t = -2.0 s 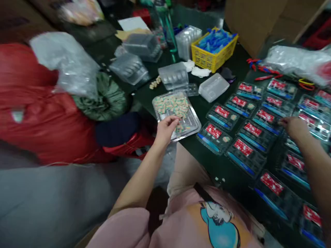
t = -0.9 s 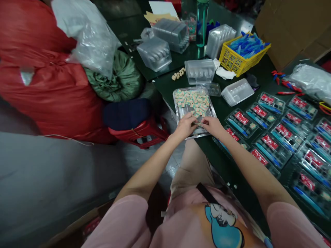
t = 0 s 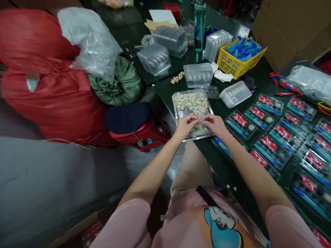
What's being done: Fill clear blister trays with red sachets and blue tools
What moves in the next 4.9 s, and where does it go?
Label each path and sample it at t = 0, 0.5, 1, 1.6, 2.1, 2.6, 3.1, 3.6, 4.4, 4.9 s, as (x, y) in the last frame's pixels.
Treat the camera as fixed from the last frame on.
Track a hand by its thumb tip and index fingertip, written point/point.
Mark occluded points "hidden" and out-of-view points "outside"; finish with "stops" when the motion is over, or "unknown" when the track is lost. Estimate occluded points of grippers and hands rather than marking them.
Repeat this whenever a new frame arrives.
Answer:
small beige-green eraser stack: (200, 121) (202, 120) (202, 121) (205, 121) (202, 120) (204, 121) (216, 119) (244, 135) (261, 146) (263, 149)
left hand: (199, 121)/(198, 120) (202, 121)/(198, 120) (199, 122)/(196, 121) (198, 119)/(194, 120) (202, 121)/(199, 120) (202, 124)/(202, 120) (212, 126)/(211, 116) (237, 138)/(235, 131) (249, 143)/(249, 139) (251, 149)/(248, 145)
right hand: (203, 122)/(202, 121) (203, 121)/(204, 120) (204, 125)/(202, 123) (207, 122)/(205, 121) (202, 121)/(203, 120) (206, 123)/(204, 120) (216, 123)/(215, 119) (240, 138)/(240, 134) (254, 148)/(252, 143) (255, 151)/(253, 147)

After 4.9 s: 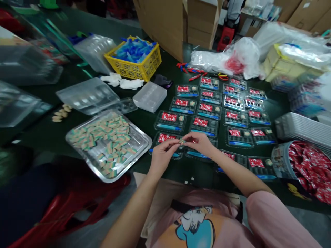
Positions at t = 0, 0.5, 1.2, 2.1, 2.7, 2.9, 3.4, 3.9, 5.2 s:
small beige-green eraser stack: (182, 141) (220, 102) (218, 94) (218, 96) stops
left hand: (180, 145)/(179, 142) (171, 144)/(172, 142) (165, 137)/(167, 135) (143, 140)/(145, 139) (111, 169)/(110, 165) (115, 166)/(117, 162) (118, 166)/(121, 158) (129, 157)/(126, 154) (113, 158)/(114, 152)
right hand: (183, 145)/(182, 141) (218, 102)/(220, 103) (219, 95)/(218, 94) unknown

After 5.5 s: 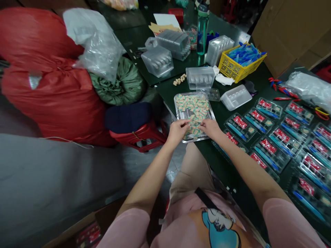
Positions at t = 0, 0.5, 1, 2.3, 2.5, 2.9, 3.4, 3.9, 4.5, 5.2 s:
small beige-green eraser stack: hidden (190, 125) (193, 124) (266, 144) (303, 150) (301, 157) (288, 154) (289, 156) (286, 155) (284, 158)
left hand: (189, 125)/(191, 122) (191, 127)/(191, 124) (194, 126)/(192, 124) (247, 142)/(243, 134) (254, 148)/(252, 140) (238, 142)/(236, 136) (228, 138)/(227, 134) (222, 134)/(222, 130) (184, 131)/(186, 128) (188, 132)/(190, 131)
right hand: (199, 128)/(201, 127) (200, 129)/(198, 126) (202, 127)/(199, 126) (248, 142)/(247, 139) (289, 149)/(287, 147) (294, 157)/(292, 155) (286, 155)/(281, 154) (286, 156)/(285, 154) (282, 153)/(282, 152) (203, 131)/(202, 130)

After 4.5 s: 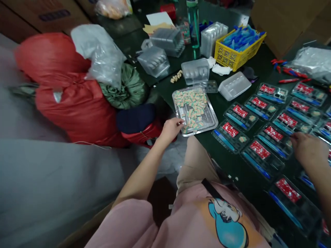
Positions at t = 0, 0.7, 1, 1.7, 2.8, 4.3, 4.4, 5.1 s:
small beige-green eraser stack: hidden hidden hidden hidden (194, 117) (180, 118) (181, 118) (197, 118)
left hand: (183, 125)/(185, 123) (188, 126)/(190, 125) (182, 129)/(186, 130) (186, 132)/(191, 132) (194, 119)/(191, 113) (182, 122)/(180, 115) (182, 122)/(180, 115) (197, 123)/(192, 114)
right hand: (288, 139)/(287, 138) (202, 124)/(201, 123) (204, 124)/(204, 124) (200, 127)/(198, 126) (194, 117)/(199, 116) (195, 129)/(194, 131) (195, 128)/(196, 129) (198, 118)/(197, 118)

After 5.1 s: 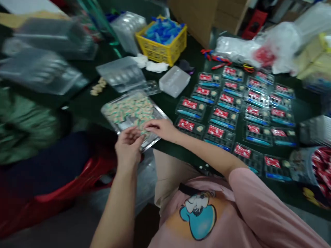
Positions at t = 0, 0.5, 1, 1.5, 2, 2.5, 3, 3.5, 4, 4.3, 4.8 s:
small beige-green eraser stack: (144, 131) (184, 123) (237, 136) (233, 136) stops
left hand: (147, 137)/(137, 128) (172, 130)/(163, 120) (171, 132)/(164, 125) (164, 134)/(157, 125) (138, 143)/(142, 138) (142, 152)/(142, 150) (138, 146)/(142, 144) (140, 142)/(143, 138) (138, 143)/(140, 141) (136, 143)/(135, 139) (143, 141)/(140, 140)
right hand: (146, 130)/(145, 131) (184, 125)/(182, 122) (237, 137)/(237, 135) (233, 136)/(232, 136) (234, 136)/(233, 138) (171, 134)/(168, 134) (152, 136)/(152, 136) (148, 135)/(145, 135) (151, 135)/(148, 136) (148, 136)/(145, 135) (146, 134)/(144, 132)

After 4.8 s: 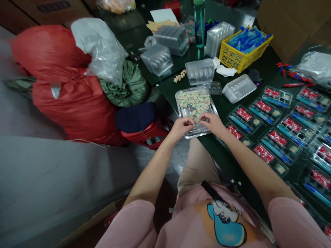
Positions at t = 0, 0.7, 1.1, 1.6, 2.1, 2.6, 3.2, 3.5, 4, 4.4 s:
small beige-green eraser stack: (197, 121) (206, 118) (200, 121) (202, 122) (252, 119) (289, 171) (317, 223) (316, 237) (302, 232) (283, 221)
left hand: (196, 127)/(194, 125) (206, 122)/(203, 116) (201, 127)/(197, 122) (199, 127)/(198, 118) (219, 132)/(222, 128) (223, 142)/(228, 137) (228, 142)/(232, 132) (233, 146)/(237, 133) (236, 149)/(240, 134) (238, 149)/(240, 134)
right hand: (200, 122)/(199, 121) (205, 123)/(205, 120) (199, 124)/(200, 123) (203, 125)/(203, 123) (250, 121)/(250, 120) (290, 174)/(288, 172) (319, 228)/(316, 223) (318, 244)/(314, 236) (302, 236)/(300, 230) (284, 226)/(281, 221)

